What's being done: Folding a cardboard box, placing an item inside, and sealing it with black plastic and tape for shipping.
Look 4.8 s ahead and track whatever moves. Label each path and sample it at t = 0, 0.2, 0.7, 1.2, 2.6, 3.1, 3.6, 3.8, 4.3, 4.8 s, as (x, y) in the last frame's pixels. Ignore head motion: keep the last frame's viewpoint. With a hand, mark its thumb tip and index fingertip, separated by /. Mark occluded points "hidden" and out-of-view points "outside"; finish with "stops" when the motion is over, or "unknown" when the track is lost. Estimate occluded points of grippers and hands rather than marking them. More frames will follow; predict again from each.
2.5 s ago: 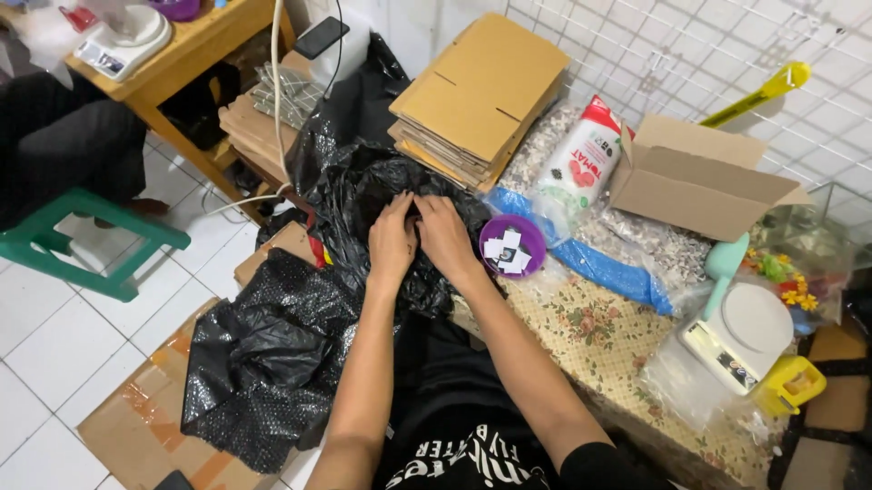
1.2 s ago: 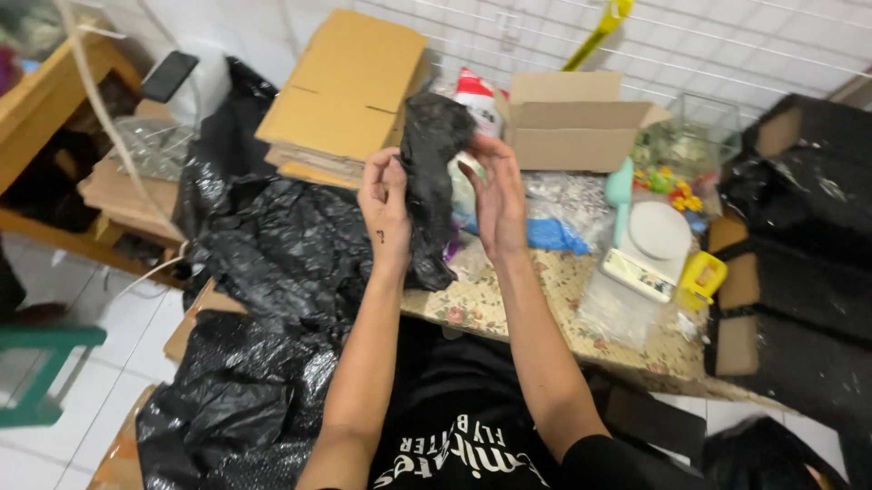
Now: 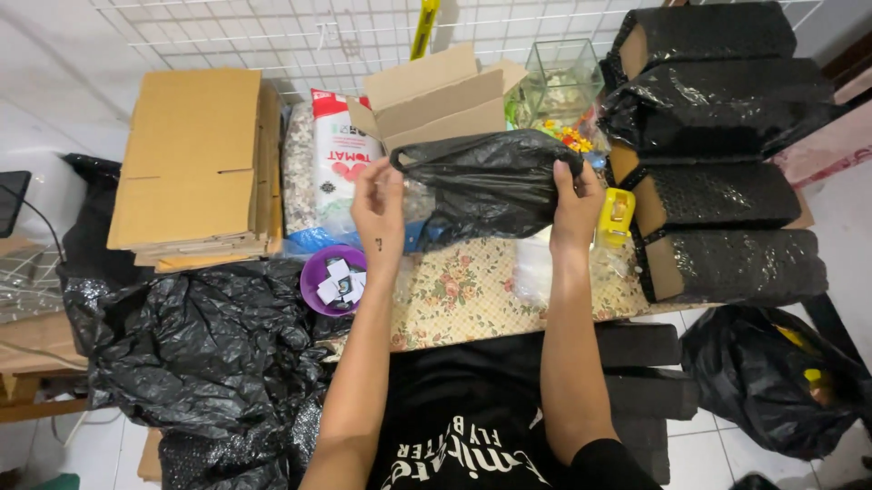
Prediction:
small black plastic bag: (484, 184) (491, 207) (444, 183) (456, 177) (470, 186) (452, 202) (461, 234) (450, 223) (449, 231) (445, 240)
left hand: (396, 172)/(389, 157) (433, 188)/(415, 150) (403, 173)/(390, 165) (383, 168)/(369, 149) (436, 186)/(436, 178) (410, 183)/(423, 188) (431, 216)/(444, 208) (411, 201)/(422, 204) (425, 207)/(424, 200) (422, 221)/(424, 205)
right hand: (557, 161)/(559, 158) (517, 166)/(521, 176) (511, 163)/(525, 135) (500, 151)/(511, 141) (498, 168)/(508, 144) (467, 185)/(484, 147) (463, 194)/(457, 169) (459, 176)/(454, 166) (436, 169)/(425, 162) (434, 197)/(423, 178)

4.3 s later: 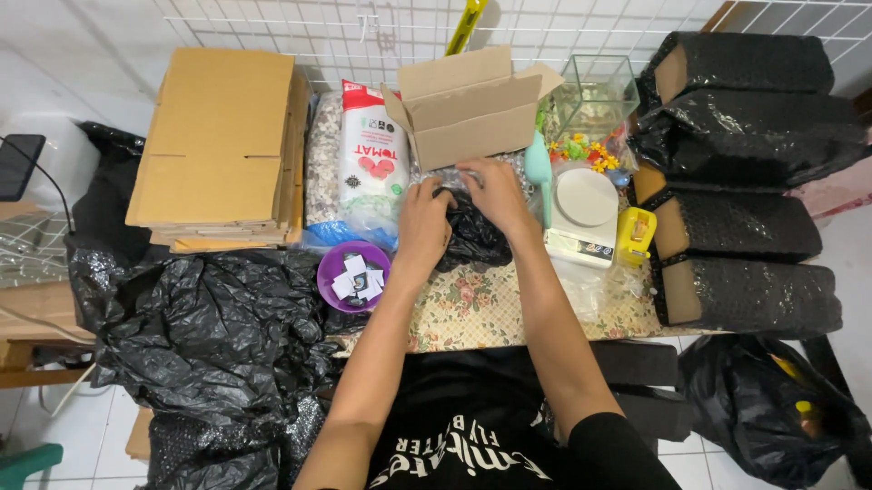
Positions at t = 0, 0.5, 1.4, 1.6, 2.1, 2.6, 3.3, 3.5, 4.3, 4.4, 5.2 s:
small black plastic bag: (471, 235) (465, 244) (400, 183) (380, 165) (372, 161) (449, 179) (452, 190) (462, 191) (458, 187) (458, 188) (468, 213)
small clear packet of pebbles: hidden hidden (441, 204) (441, 204) (446, 207) (562, 162) (499, 206) (517, 205) (468, 222) (470, 231) (514, 204)
left hand: (450, 209)/(449, 203) (443, 223)/(446, 207) (348, 179)/(350, 148) (342, 168)/(321, 135) (341, 167)/(293, 126) (421, 183)/(439, 143) (449, 185)/(436, 171) (433, 193)/(436, 174) (442, 196)/(447, 166) (434, 194)/(440, 160) (460, 207)/(457, 180)
right hand: (465, 172)/(454, 164) (458, 199)/(448, 180) (429, 227)/(438, 197) (430, 232)/(436, 187) (441, 234)/(442, 213) (537, 172)/(557, 158) (484, 216)/(496, 203) (498, 207)/(506, 195) (460, 236)/(466, 212) (471, 244)/(476, 218) (509, 211)/(512, 203)

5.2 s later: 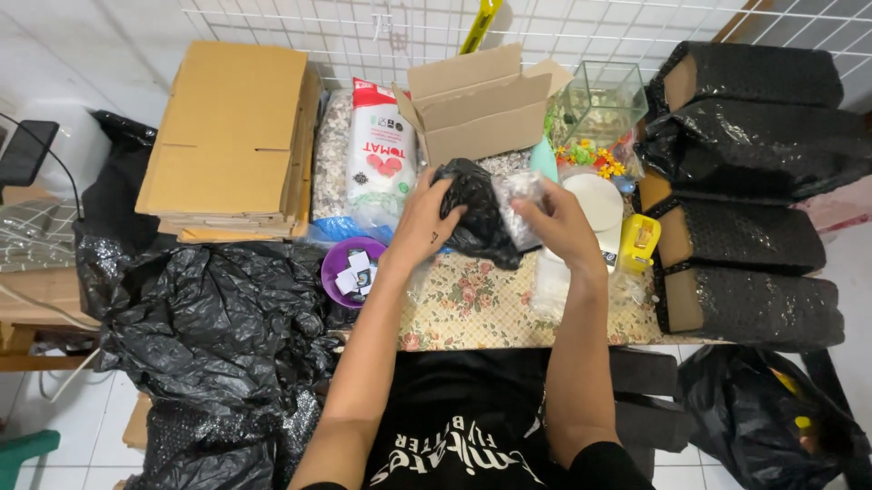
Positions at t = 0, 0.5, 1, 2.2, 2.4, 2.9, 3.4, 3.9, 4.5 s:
small black plastic bag: (474, 211) (476, 232) (485, 219) (469, 192) (467, 185) (472, 198) (495, 190) (474, 188) (481, 179)
small clear packet of pebbles: (520, 204) (472, 211) (508, 202) (457, 208) (466, 203) (484, 210) (478, 210) (471, 210) hidden
left hand: (466, 204)/(464, 178) (457, 211)/(476, 185) (468, 226)/(474, 189) (437, 211)/(452, 181) (454, 203)/(461, 195) (493, 227)/(486, 212) (475, 206)/(469, 201) (445, 200)/(434, 139) (401, 147)/(402, 135)
right hand: (515, 210)/(518, 203) (468, 212)/(475, 206) (508, 213)/(518, 199) (458, 209)/(454, 189) (463, 198)/(457, 182) (513, 199)/(507, 183) (542, 162)/(552, 132) (479, 239)/(501, 168) (509, 228)/(559, 159)

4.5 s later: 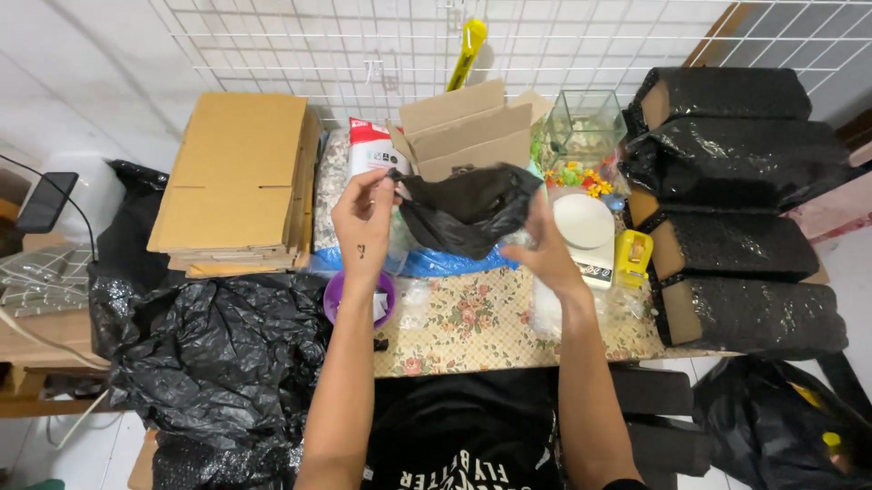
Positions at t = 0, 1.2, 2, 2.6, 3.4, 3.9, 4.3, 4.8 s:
small black plastic bag: (466, 208) (480, 177) (467, 183) (410, 168) (447, 189) (444, 215) (457, 207) (480, 174)
left hand: (388, 183)/(389, 172) (441, 205)/(415, 204) (408, 198)/(409, 190) (373, 183)/(362, 203) (463, 207)/(429, 161) (424, 154)/(412, 146) (379, 149)/(362, 129) (448, 207)/(449, 199)
right hand: (497, 252)/(541, 185) (510, 168)/(495, 157) (492, 191)/(492, 174) (489, 192)/(491, 173) (462, 217)/(469, 177) (462, 225)/(462, 208) (489, 222)/(491, 214) (488, 211)/(503, 194)

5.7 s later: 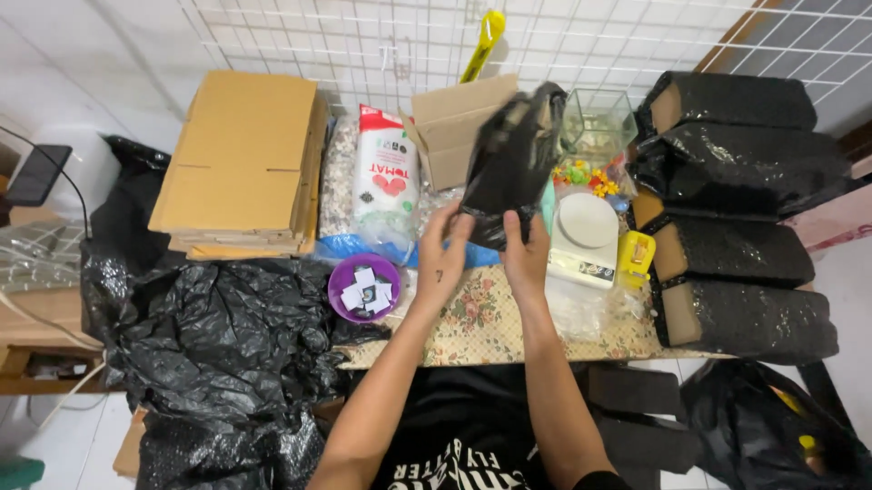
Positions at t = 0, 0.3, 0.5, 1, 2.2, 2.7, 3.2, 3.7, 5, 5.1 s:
small black plastic bag: (511, 170) (484, 179) (486, 186) (479, 188) (503, 217) (497, 224) (481, 223) (477, 222) (484, 207) (483, 206)
left hand: (474, 216)/(469, 204) (476, 213)/(478, 214) (471, 217)/(480, 229) (499, 221)/(478, 199) (504, 247)/(482, 188) (512, 229)/(498, 215) (482, 199)/(472, 190) (473, 189)/(466, 175) (486, 199)/(461, 164) (482, 201)/(461, 170)
right hand: (510, 207)/(505, 212) (488, 206)/(498, 191) (477, 214)/(483, 214) (477, 238)/(475, 237) (536, 190)/(526, 199) (513, 196)/(509, 189) (485, 203)/(496, 188) (487, 200)/(493, 183) (493, 207)/(520, 169) (492, 208)/(518, 170)

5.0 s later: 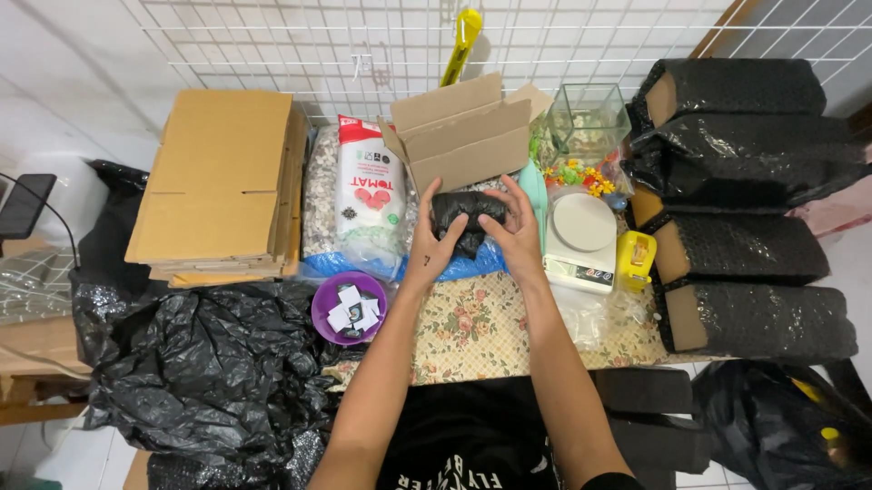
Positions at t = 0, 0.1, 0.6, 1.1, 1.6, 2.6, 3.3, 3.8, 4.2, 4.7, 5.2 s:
small black plastic bag: (467, 218) (466, 217) (462, 215) (471, 207) (461, 206) (464, 211) (466, 214) (468, 218) (475, 225) (521, 204) (583, 194)
open cardboard box: (461, 135) (461, 135) (461, 135) (461, 135) (461, 135) (461, 135) (461, 135) (461, 135) (461, 135) (463, 136) (465, 193)
left hand: (467, 211)/(441, 174) (463, 212)/(442, 180) (454, 207)/(443, 179) (459, 211)/(446, 193) (450, 210)/(440, 191) (459, 219)/(442, 192) (454, 208)/(453, 197) (452, 207)/(454, 202) (449, 210)/(455, 209) (432, 150)/(424, 115) (433, 232)/(439, 226)
right hand: (478, 217)/(505, 175) (476, 217)/(503, 175) (468, 224)/(484, 194) (483, 214)/(498, 195) (485, 213)/(483, 202) (482, 214)/(480, 189) (479, 214)/(481, 191) (480, 214)/(483, 201) (466, 223)/(471, 207) (531, 195)/(524, 192) (594, 195)/(579, 186)

